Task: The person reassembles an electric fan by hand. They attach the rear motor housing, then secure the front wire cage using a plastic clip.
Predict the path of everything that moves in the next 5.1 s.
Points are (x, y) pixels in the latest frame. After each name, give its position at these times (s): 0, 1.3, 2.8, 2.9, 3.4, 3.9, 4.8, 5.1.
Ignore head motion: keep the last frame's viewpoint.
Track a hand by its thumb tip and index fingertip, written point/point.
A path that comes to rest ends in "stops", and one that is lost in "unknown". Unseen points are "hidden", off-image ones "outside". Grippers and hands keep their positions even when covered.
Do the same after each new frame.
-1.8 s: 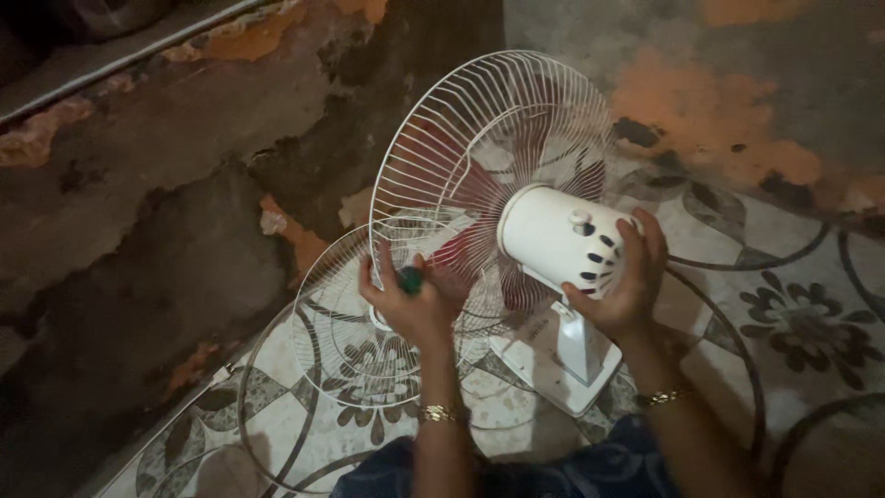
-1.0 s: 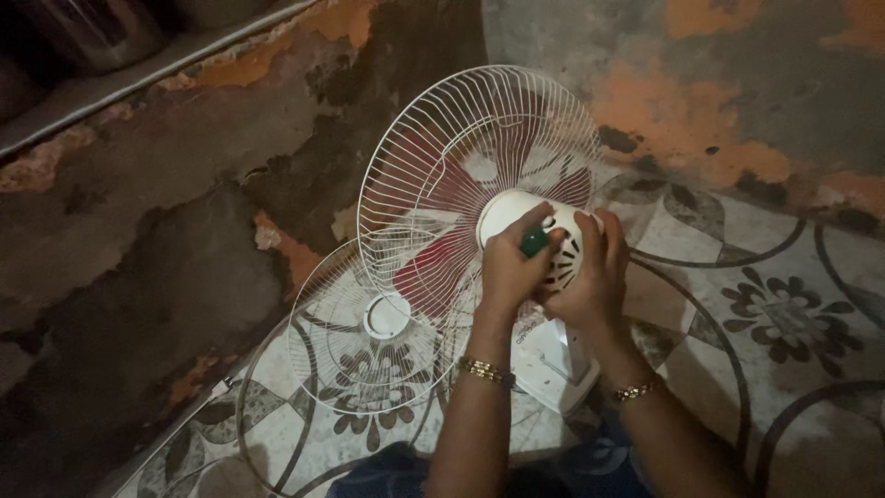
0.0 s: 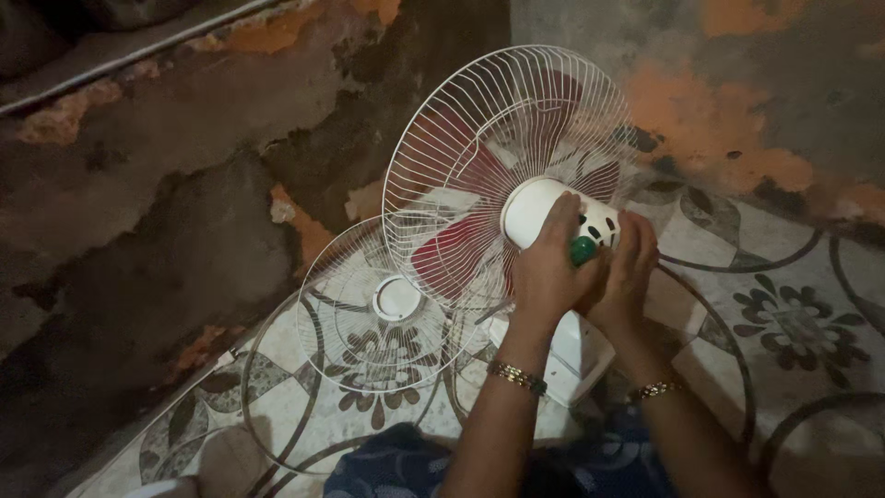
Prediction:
white electric fan with red blades: (530, 214) (520, 211) (532, 218) (529, 222) (534, 223) (540, 214) (551, 199) (542, 191)
green-handled screwdriver: (582, 250) (563, 230) (565, 241) (562, 242) (463, 291) (396, 312) (457, 319) (474, 321)
left hand: (607, 253)/(574, 195) (592, 268)/(571, 193) (592, 263)/(571, 196) (592, 263)/(569, 196) (478, 277)/(470, 270) (406, 283)/(400, 284) (487, 317)/(488, 317) (490, 300)/(492, 302)
right hand: (566, 263)/(626, 216) (588, 262)/(577, 246) (560, 276)/(642, 232) (561, 278)/(646, 238) (568, 320)/(587, 290) (604, 288)/(617, 268) (527, 340)/(526, 319) (530, 344)/(532, 326)

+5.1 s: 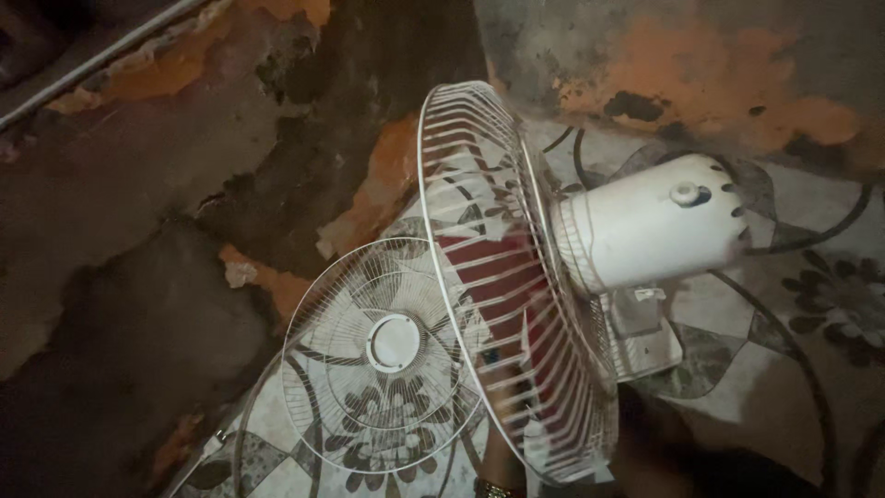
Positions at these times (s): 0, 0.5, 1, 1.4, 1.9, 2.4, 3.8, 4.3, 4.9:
white electric fan with red blades: (581, 246) (623, 280) (622, 311) (603, 311) (601, 321) (591, 322) (601, 290) stops
round white wire front cage: (393, 346) (393, 346) (393, 346) (393, 346) (393, 346) (383, 348) outside outside outside
green-handled screwdriver: (489, 356) (499, 365) (554, 433) (554, 471) (576, 482) stops
left hand: (508, 341)/(510, 341) (516, 338)/(519, 339) (522, 388)/(537, 395) (520, 414)/(540, 429) (461, 408)/(471, 398) (398, 415)/(407, 408) outside outside outside
right hand: (560, 380)/(559, 355) (578, 388)/(581, 365) (585, 411)/(597, 391) (589, 473)/(604, 447) (595, 473)/(579, 452) (599, 476)/(593, 456) (588, 490)/(570, 421) (632, 427)/(609, 361) outside

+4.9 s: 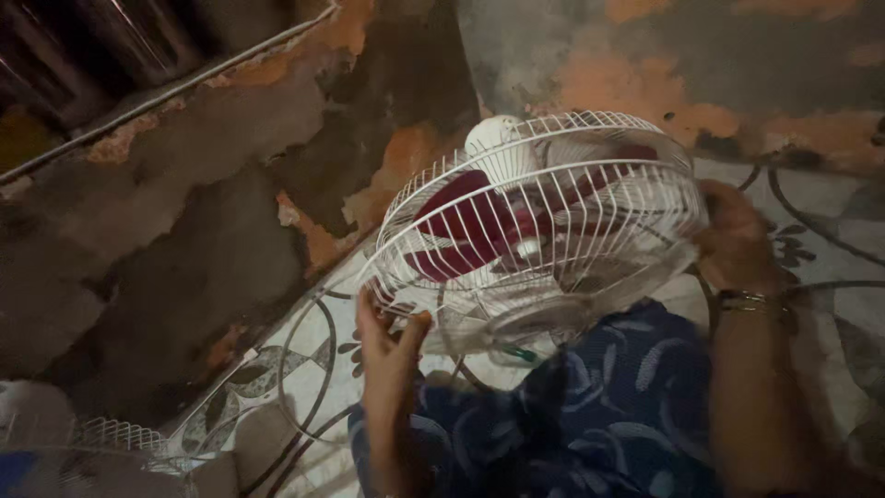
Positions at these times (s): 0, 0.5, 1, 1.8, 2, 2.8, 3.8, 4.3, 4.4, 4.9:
round white wire front cage: (536, 263) (532, 241) (533, 239) (557, 244) (555, 244) (554, 249) (568, 251) (549, 273) (548, 288) (549, 339)
left hand: (420, 311)/(370, 284) (430, 332)/(443, 320) (485, 301)/(502, 288) (502, 301)/(520, 289) (496, 302)/(518, 288) (490, 302)/(511, 287) (498, 298)/(514, 288) (491, 320)/(502, 314) (493, 321)/(490, 322) (456, 328)/(446, 323)
right hand: (680, 229)/(689, 189) (591, 161)/(590, 143) (566, 141)/(562, 140) (582, 176)/(589, 135) (577, 170)/(599, 144) (577, 176)/(587, 139) (562, 193)/(584, 157) (561, 242)/(573, 215) (562, 252)/(574, 226) (614, 337)/(624, 320)

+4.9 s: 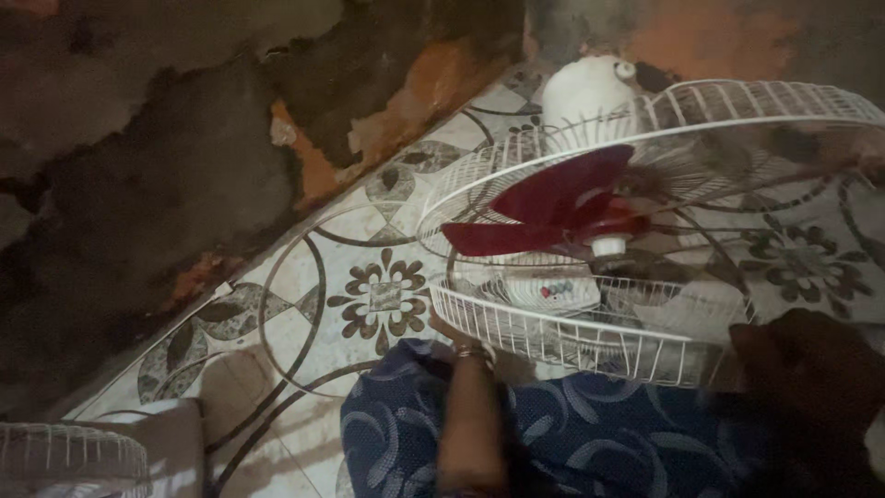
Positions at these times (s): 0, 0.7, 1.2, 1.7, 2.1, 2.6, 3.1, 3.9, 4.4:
round white wire front cage: (595, 336) (603, 397) (604, 347) stops
white plastic rim band with clip: (261, 311) (327, 286) outside outside outside (539, 409) (608, 232) (615, 137) (543, 194)
left hand: (468, 295)/(456, 287) (353, 340)/(343, 298) outside (414, 286)/(412, 262) (124, 264)/(148, 245) (290, 217)/(302, 211) (390, 280)/(394, 273) (443, 198)/(439, 176) (426, 229)/(423, 211)
right hand: (716, 370)/(720, 346) outside/(738, 479) (650, 404)/(625, 355) (525, 481)/(524, 460) outside (804, 352)/(801, 337) (801, 276)/(810, 267) (786, 252)/(802, 237) (783, 251)/(785, 256)

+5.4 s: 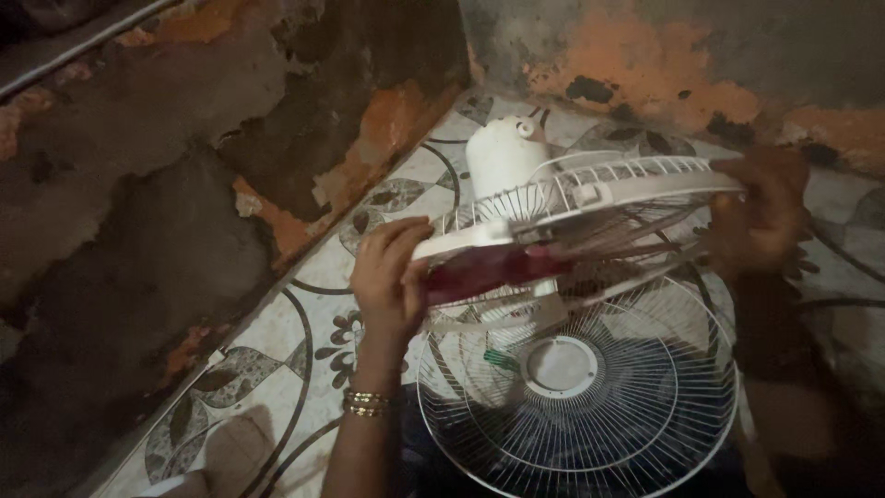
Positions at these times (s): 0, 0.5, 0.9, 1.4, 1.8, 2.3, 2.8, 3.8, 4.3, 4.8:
white plastic rim band with clip: (581, 205) (505, 215) (560, 236) (564, 231) (547, 230) (546, 210) (540, 198) (526, 180) stops
left hand: (420, 249)/(423, 226) (426, 247)/(429, 231) (426, 274)/(421, 251) (513, 252)/(510, 217) (530, 245)/(515, 206) (524, 232)/(505, 213) (516, 213)/(505, 189) (508, 197)/(488, 183) (507, 198)/(502, 186) (498, 202)/(499, 191)
right hand: (714, 193)/(726, 168) (737, 166)/(732, 149) (764, 165)/(758, 157) (625, 231)/(618, 198) (563, 260)/(556, 207) (577, 228)/(569, 192) (562, 214)/(556, 175) (541, 194)/(543, 158) (551, 193)/(556, 164) (553, 189)/(555, 157)

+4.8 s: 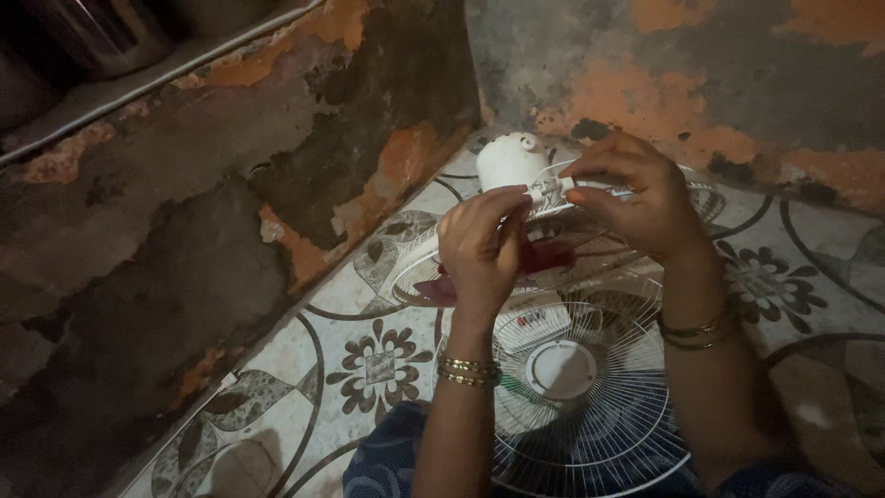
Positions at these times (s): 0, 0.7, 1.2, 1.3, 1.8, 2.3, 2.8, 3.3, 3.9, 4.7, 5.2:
white plastic rim band with clip: (550, 191) (555, 191) (561, 192) (558, 192) (563, 201) (568, 203) (581, 200) stops
left hand: (521, 210)/(523, 199) (535, 212)/(539, 199) (541, 213)/(530, 187) (538, 213)/(528, 188) (537, 218)/(539, 195) (554, 225)/(549, 199) (580, 223)/(568, 192) (576, 209)/(572, 189) (571, 208)/(569, 188) stops
right hand: (568, 200)/(569, 172) (565, 201)/(564, 174) (586, 185)/(588, 174) (584, 187)/(591, 178) (593, 194)/(592, 182) (598, 196)/(598, 188) (599, 193)/(603, 187) (596, 191)/(600, 186) (588, 201)/(593, 185) (593, 199)/(597, 189) (594, 188)/(599, 178)

